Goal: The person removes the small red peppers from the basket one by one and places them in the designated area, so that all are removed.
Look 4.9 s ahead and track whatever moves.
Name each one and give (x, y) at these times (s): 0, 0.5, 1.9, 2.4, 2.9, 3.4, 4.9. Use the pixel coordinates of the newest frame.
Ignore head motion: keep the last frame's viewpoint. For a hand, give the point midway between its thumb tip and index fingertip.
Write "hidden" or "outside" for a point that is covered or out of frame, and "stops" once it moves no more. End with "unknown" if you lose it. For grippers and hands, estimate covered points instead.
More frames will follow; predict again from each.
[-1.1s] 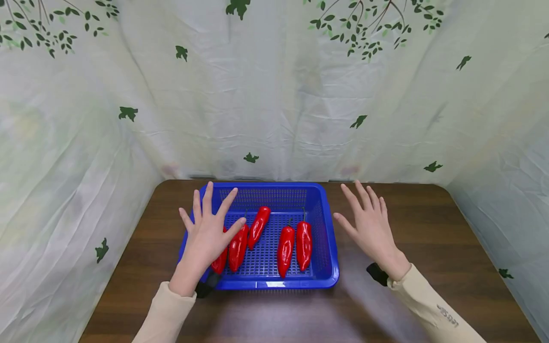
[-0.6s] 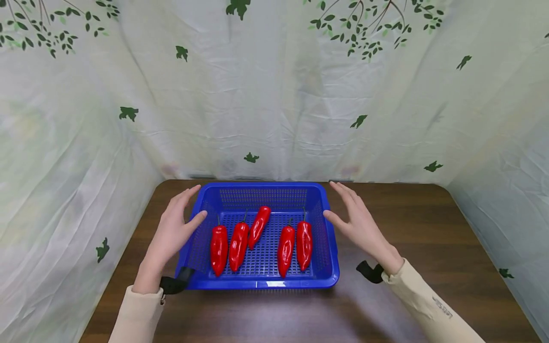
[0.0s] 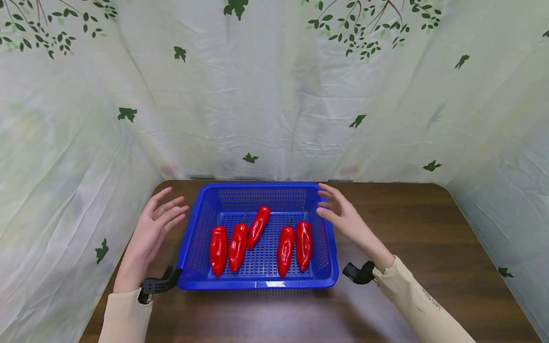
small red pepper: (285, 250) (285, 250) (285, 250) (285, 250) (283, 250) (277, 247) (274, 235)
left hand: (168, 198) (174, 207) (189, 226) stops
right hand: (310, 197) (303, 200) (284, 220) (278, 224) (271, 226) (265, 230) (264, 220)

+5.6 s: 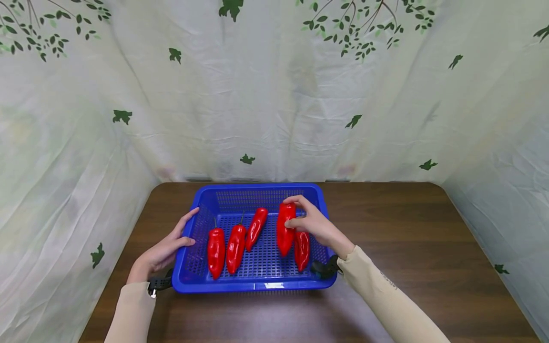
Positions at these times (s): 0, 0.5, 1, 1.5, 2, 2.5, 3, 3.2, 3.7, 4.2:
small red pepper: (286, 229) (297, 224) (307, 221) (327, 217) (342, 217) (348, 222) (350, 223) (350, 225) stops
right hand: (277, 213) (288, 208) (300, 205) (320, 201) (335, 202) (341, 206) (343, 208) (342, 210) (340, 213) (339, 215)

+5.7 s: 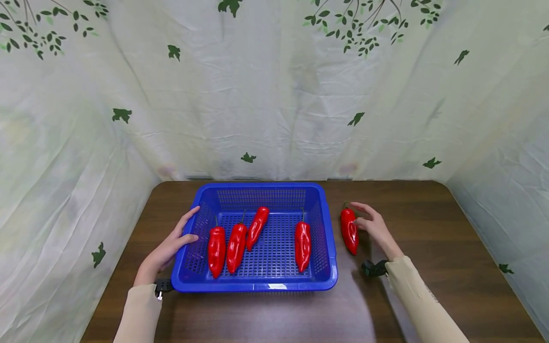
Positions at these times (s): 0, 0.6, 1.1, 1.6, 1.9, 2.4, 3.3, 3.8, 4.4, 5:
small red pepper: (303, 245) (303, 245) (303, 245) (303, 245) (303, 245) (303, 245) (303, 245) (290, 242) (294, 245) (295, 244)
right hand: (346, 212) (344, 204) (333, 199) (318, 201) (309, 202) (300, 203) (285, 216) (282, 217) (280, 219) (274, 226)

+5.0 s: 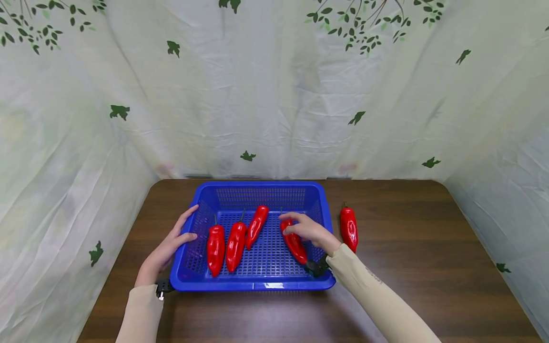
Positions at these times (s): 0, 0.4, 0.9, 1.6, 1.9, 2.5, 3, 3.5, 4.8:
small red pepper: (294, 244) (294, 244) (292, 246) (286, 243) (286, 239) (292, 231) (300, 226) (312, 223) (346, 219)
right hand: (273, 225) (272, 228) (272, 233) (272, 227) (273, 223) (279, 214) (289, 208) (302, 204) (336, 198)

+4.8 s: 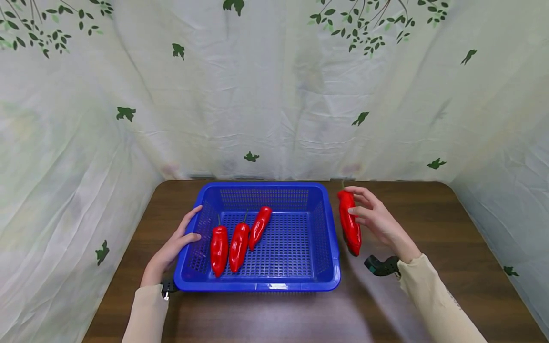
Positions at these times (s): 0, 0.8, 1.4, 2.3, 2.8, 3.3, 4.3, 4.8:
small red pepper: (349, 220) (363, 220) (370, 225) (370, 229) stops
right hand: (339, 198) (357, 204) (361, 206) (361, 211) (359, 213) (358, 214) (363, 207) (356, 199)

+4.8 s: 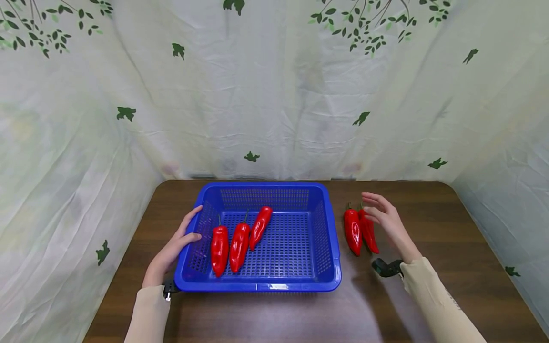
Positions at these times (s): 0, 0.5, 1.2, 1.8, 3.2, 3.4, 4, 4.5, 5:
right hand: (357, 199) (340, 196) (311, 199) (287, 204) (265, 203) (263, 204) (260, 208) (259, 214) (254, 215)

